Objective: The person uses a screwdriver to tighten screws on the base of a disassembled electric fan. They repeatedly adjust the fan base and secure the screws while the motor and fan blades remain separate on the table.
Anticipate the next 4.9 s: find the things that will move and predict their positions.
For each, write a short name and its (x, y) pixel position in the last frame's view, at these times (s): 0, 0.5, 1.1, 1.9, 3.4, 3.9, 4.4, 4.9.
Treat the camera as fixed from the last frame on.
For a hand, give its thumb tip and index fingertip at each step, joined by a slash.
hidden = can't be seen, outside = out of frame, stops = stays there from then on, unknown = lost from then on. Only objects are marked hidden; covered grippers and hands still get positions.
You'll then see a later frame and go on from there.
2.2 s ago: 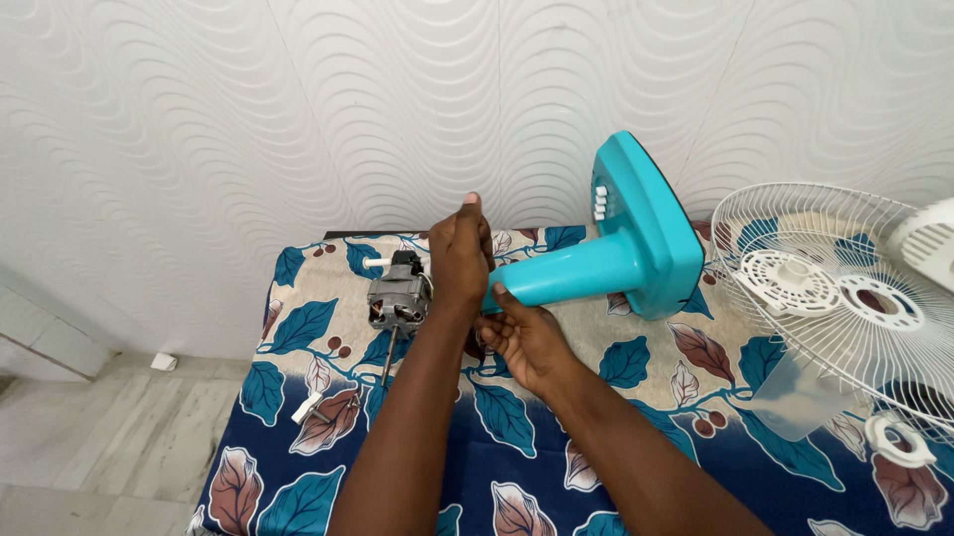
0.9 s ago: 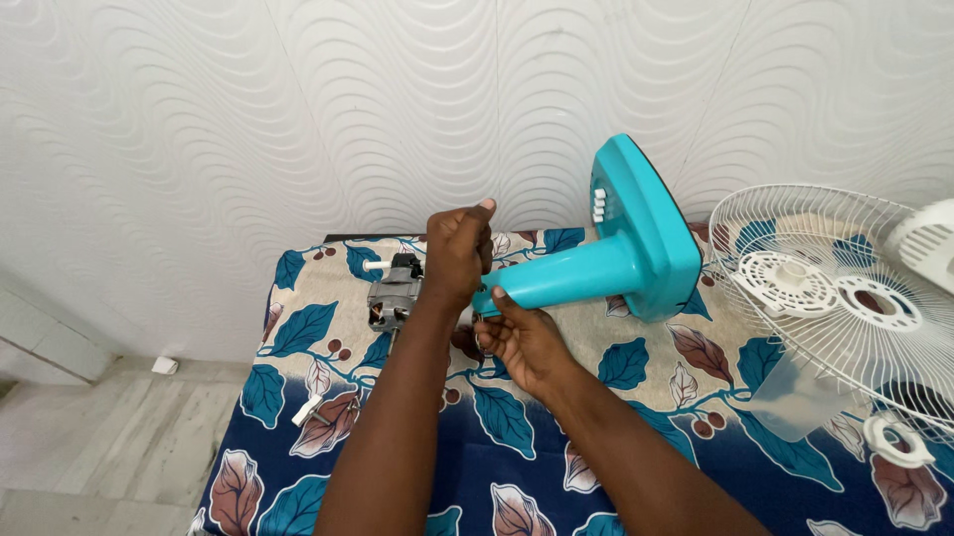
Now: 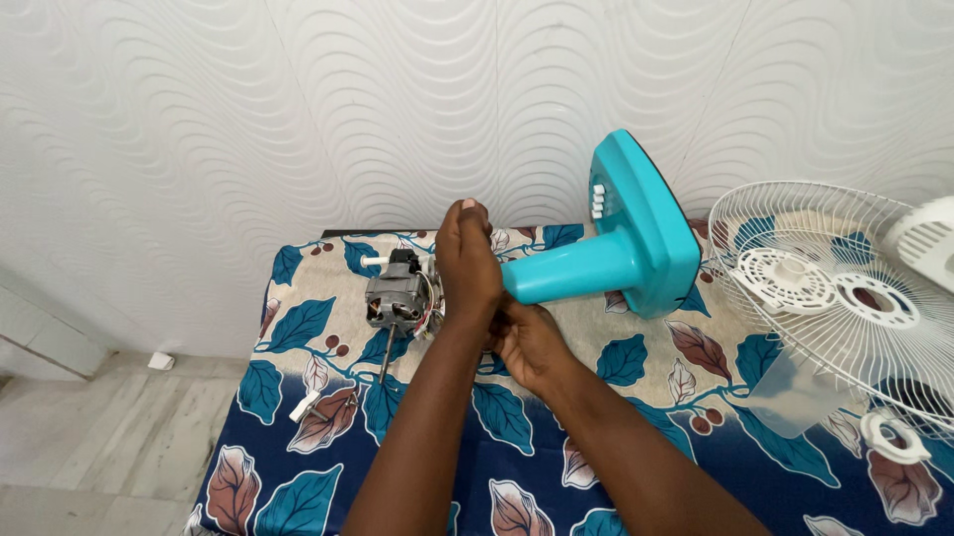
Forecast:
left hand: (470, 204)/(487, 231) (470, 203)/(451, 237) (459, 200)/(484, 223) (476, 200)/(460, 238) (483, 203)/(466, 238) (466, 204)/(482, 239) (473, 205)/(486, 247) (477, 203)/(468, 245)

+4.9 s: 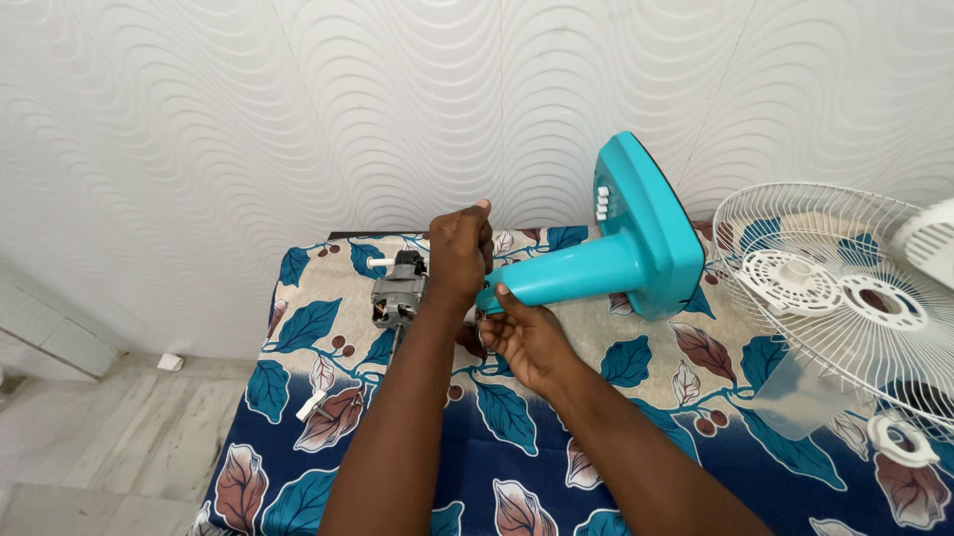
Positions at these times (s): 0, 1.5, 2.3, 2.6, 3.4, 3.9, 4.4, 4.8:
green-handled screwdriver: hidden (384, 315) hidden hidden hidden (483, 370) stops
bundle of thin wires: hidden (486, 319) (501, 316) (502, 319) (509, 326) (512, 314) (513, 316) (505, 318)
left hand: (482, 203)/(473, 245) (352, 252)/(374, 269) (474, 324)/(475, 298) (498, 351)/(491, 334) (502, 340)/(493, 331) (489, 330)/(483, 321) (500, 335)/(504, 311) (501, 336)/(498, 296)
right hand: (503, 286)/(491, 302) (489, 339)/(495, 331) (500, 328)/(499, 313) (502, 335)/(507, 328) (528, 325)/(530, 332) (536, 325)/(529, 295) (517, 340)/(515, 297) (514, 331)/(508, 301)

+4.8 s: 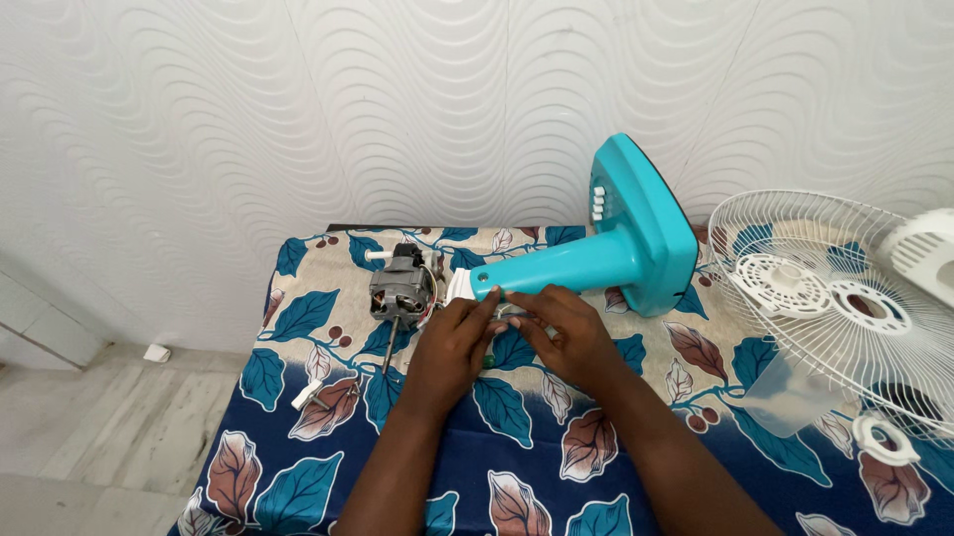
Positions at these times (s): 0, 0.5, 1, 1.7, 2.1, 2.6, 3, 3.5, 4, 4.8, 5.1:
left hand: (501, 329)/(500, 290) (501, 325)/(494, 305) (495, 326)/(490, 312) (498, 327)/(494, 318) (495, 331)/(497, 323) (495, 331)/(500, 317) (500, 328)/(501, 307) (489, 320)/(487, 305) (502, 331)/(503, 312) (488, 329)/(480, 331) (488, 332)/(483, 328)
right hand: (514, 324)/(509, 294) (514, 321)/(511, 290) (509, 328)/(508, 304) (521, 308)/(534, 260) (522, 310)/(518, 287) (510, 318)/(503, 325) (516, 310)/(506, 305) (518, 322)/(512, 299) (516, 315)/(508, 305) (516, 311)/(512, 306) (508, 332)/(498, 309)

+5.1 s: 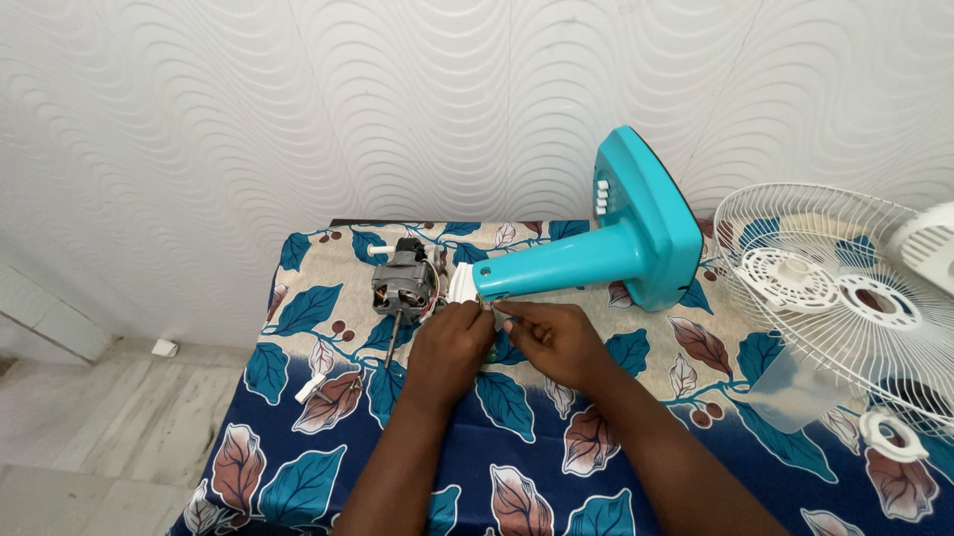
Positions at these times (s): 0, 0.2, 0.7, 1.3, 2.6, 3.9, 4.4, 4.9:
left hand: (490, 329)/(485, 325) (487, 327)/(483, 322) (490, 327)/(492, 311) (491, 320)/(496, 306) (489, 321)/(497, 303) (493, 317)/(489, 306) (487, 318)/(494, 295) (488, 319)/(496, 298)
right hand: (509, 329)/(499, 306) (512, 330)/(500, 302) (511, 330)/(501, 303) (516, 325)/(511, 316) (512, 321)/(515, 311) (501, 317)/(500, 304) (511, 309)/(517, 299) (507, 308)/(508, 292)

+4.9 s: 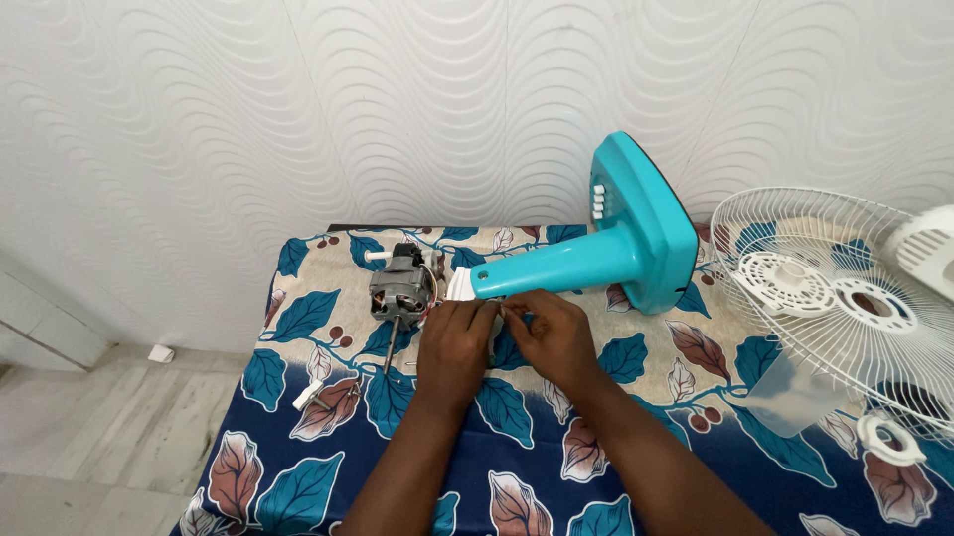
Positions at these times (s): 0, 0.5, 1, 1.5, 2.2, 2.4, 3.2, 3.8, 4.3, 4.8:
bundle of thin wires: (499, 307) (504, 307) (504, 305) hidden hidden hidden (484, 323) stops
left hand: (485, 323)/(493, 302) (491, 318)/(494, 307) (496, 320)/(497, 309) (494, 314)/(497, 302) (500, 325)/(507, 301) (511, 325)/(501, 307) (423, 298)/(417, 292) (462, 312)/(455, 293) (462, 320)/(457, 283) (464, 319)/(457, 274)
right hand: (504, 313)/(505, 296) (506, 314)/(505, 295) (512, 307)/(519, 326) (548, 274)/(548, 274) (546, 279)/(547, 277) (547, 277)/(549, 276) (547, 277)/(540, 280) (504, 308)/(507, 321) (546, 278)/(561, 272) (562, 274)/(561, 271)

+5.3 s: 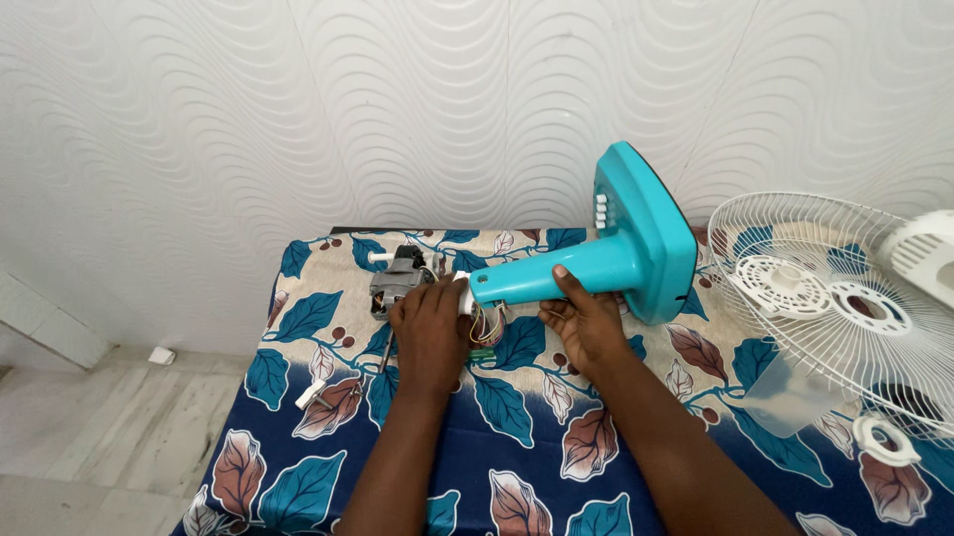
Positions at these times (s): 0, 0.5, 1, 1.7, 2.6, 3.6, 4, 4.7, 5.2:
green-handled screwdriver: (477, 359) (477, 359) (481, 374) (459, 248) (472, 236) (468, 245) stops
left hand: (464, 319)/(461, 279) (463, 325)/(457, 311) (495, 395)/(495, 373) (449, 242)/(451, 228) (477, 235)/(468, 208) (482, 244)/(472, 242) (487, 259)/(476, 264) (487, 267)/(447, 203) (469, 233)/(460, 209)
right hand: (561, 274)/(563, 274) (561, 275)/(561, 275) (563, 273)/(558, 277) (563, 272)/(559, 277) (562, 275)/(559, 273) (562, 272)/(552, 276) (513, 281)/(499, 285) stops

